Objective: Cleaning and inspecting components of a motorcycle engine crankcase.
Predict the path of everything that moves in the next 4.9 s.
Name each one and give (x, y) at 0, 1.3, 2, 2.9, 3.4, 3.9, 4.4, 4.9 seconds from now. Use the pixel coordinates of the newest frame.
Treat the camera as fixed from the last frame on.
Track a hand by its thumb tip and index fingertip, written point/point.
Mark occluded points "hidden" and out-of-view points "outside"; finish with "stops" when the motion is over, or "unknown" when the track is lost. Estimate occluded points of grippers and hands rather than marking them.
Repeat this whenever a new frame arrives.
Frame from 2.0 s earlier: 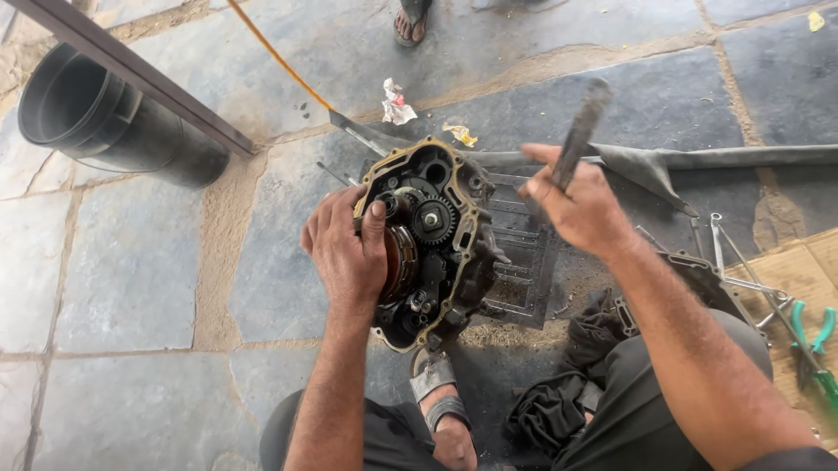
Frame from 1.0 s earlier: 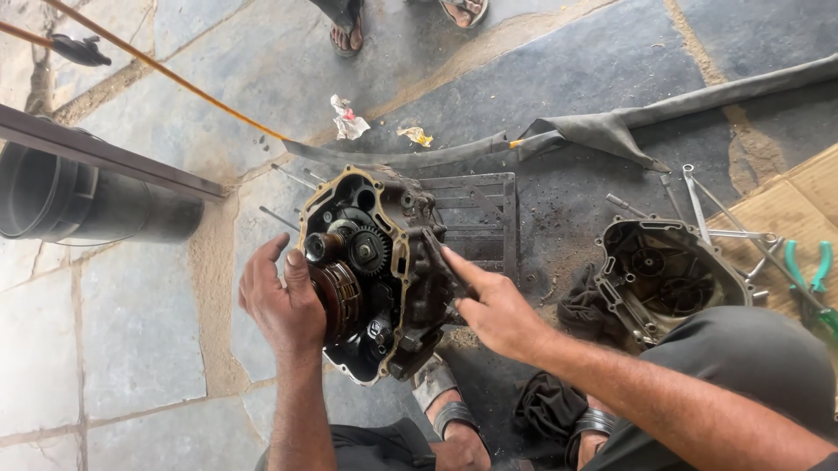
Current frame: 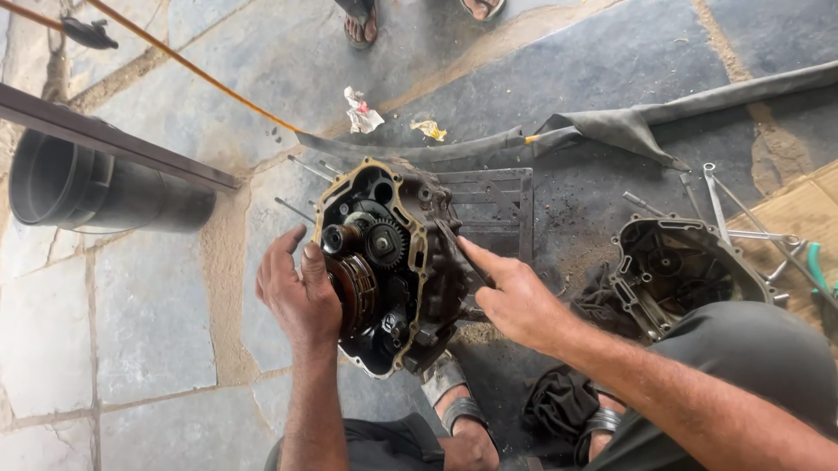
flat metal scraper blade: (471, 263) (464, 247) (515, 186) (517, 167) (527, 209) (522, 209) (511, 209) (519, 207)
engine crankcase with gears and clutch: (388, 266) (391, 271) (389, 268) (380, 272) (378, 275) (378, 276) (372, 272) (379, 283)
right hand: (487, 296)/(462, 236) (466, 269)/(454, 217) (505, 187)/(512, 161) (458, 179)/(454, 168) (462, 196)/(464, 185) (463, 190)/(467, 183) (455, 191)/(461, 186) (460, 186)/(465, 183)

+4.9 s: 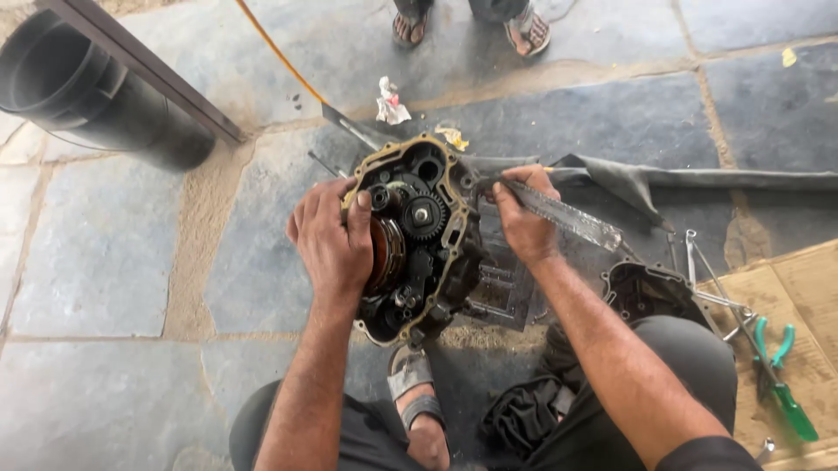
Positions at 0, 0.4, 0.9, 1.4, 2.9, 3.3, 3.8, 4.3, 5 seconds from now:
flat metal scraper blade: (550, 209) (543, 218) (553, 196) (577, 200) (561, 208) (515, 177) (509, 190) (502, 194) (551, 180)
engine crankcase with gears and clutch: (414, 239) (413, 237) (410, 228) (415, 229) stops
left hand: (364, 188)/(349, 176) (362, 187)/(348, 176) (362, 184)/(348, 176) (365, 182)/(350, 175) (362, 171)/(347, 166) stops
right hand: (501, 177)/(507, 176) (495, 179)/(501, 178) (500, 171)/(502, 164) (509, 198)/(505, 200) (524, 201)/(522, 201) (470, 198)/(469, 204) (473, 198)/(469, 210) (470, 206)/(467, 220) (481, 210)/(481, 208)

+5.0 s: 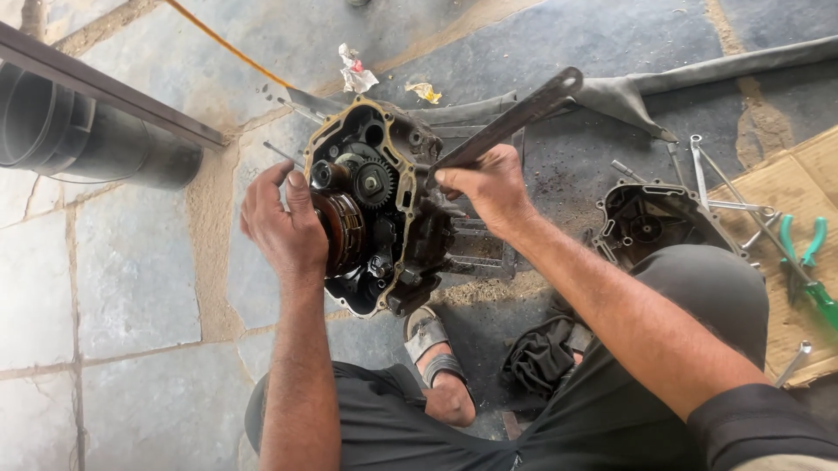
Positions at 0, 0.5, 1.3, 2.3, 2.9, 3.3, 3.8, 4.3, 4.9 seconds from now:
flat metal scraper blade: (504, 126) (507, 169) (518, 174) (513, 170) (519, 184) (505, 252) (508, 229) (455, 202) (512, 180)
right hand: (439, 176)/(438, 173) (433, 189)/(436, 194) (445, 195)/(445, 194) (444, 191)/(447, 197) (439, 205)/(438, 201) (441, 217)/(438, 209) (440, 214)/(436, 205) (438, 206)/(434, 202) (436, 199)/(436, 205)

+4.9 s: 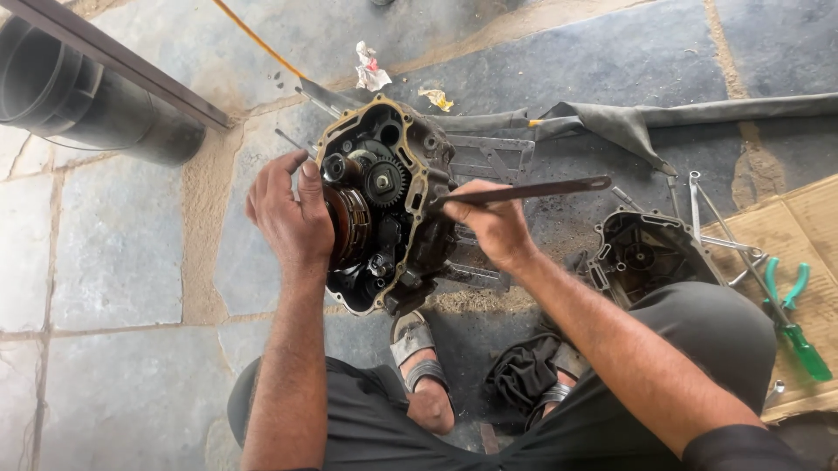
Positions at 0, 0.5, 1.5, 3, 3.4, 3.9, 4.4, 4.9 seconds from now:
flat metal scraper blade: (524, 192) (519, 167) (515, 170) (564, 152) (518, 242) (551, 240) (532, 219) (498, 315)
right hand: (447, 203)/(446, 210) (443, 200)/(447, 207) (439, 197)/(435, 200) (480, 174)/(474, 176) (470, 260)/(464, 258) (474, 250)/(477, 232) (462, 219)/(464, 215) (460, 268)/(454, 259)

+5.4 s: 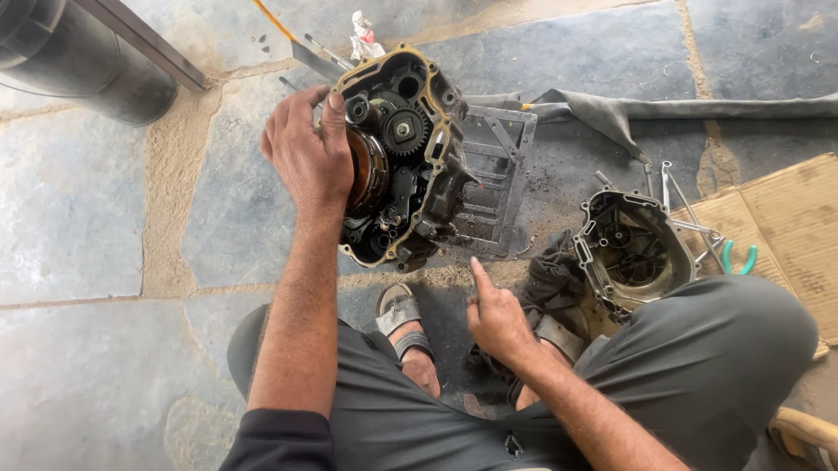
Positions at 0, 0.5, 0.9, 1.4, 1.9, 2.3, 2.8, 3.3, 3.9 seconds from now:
flat metal scraper blade: (474, 277) (453, 240) (450, 242) (456, 226) (495, 215) (481, 218) (573, 202) (558, 205) (509, 223)
engine crankcase with gears and clutch: (399, 157) (397, 161) (401, 170) (393, 159) (400, 164) (396, 179) stops
left hand: (340, 95)/(325, 95) (340, 102)/(326, 101) (336, 103)/(324, 97) (334, 101)/(320, 97) (335, 102)/(323, 99) (277, 83)/(213, 59) (84, 23)/outside (135, 93)/outside (322, 168)/(285, 71)
right hand: (474, 299)/(477, 269) (464, 303)/(461, 245) (463, 293)/(458, 230) (465, 278)/(464, 209) (479, 250)/(501, 198) (473, 272)/(488, 201) (540, 248)/(570, 192) (532, 239)/(557, 197) (508, 239)/(509, 213)

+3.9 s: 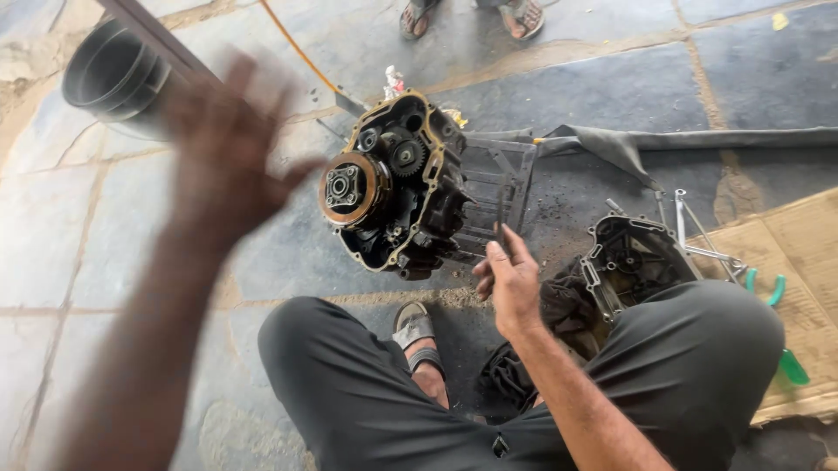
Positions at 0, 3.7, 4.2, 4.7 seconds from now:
flat metal scraper blade: (499, 233) (369, 271) (379, 287) (377, 268)
left hand: (326, 177)/(298, 101) (361, 264)/(382, 250) (367, 279)/(387, 258) (368, 245)/(389, 228)

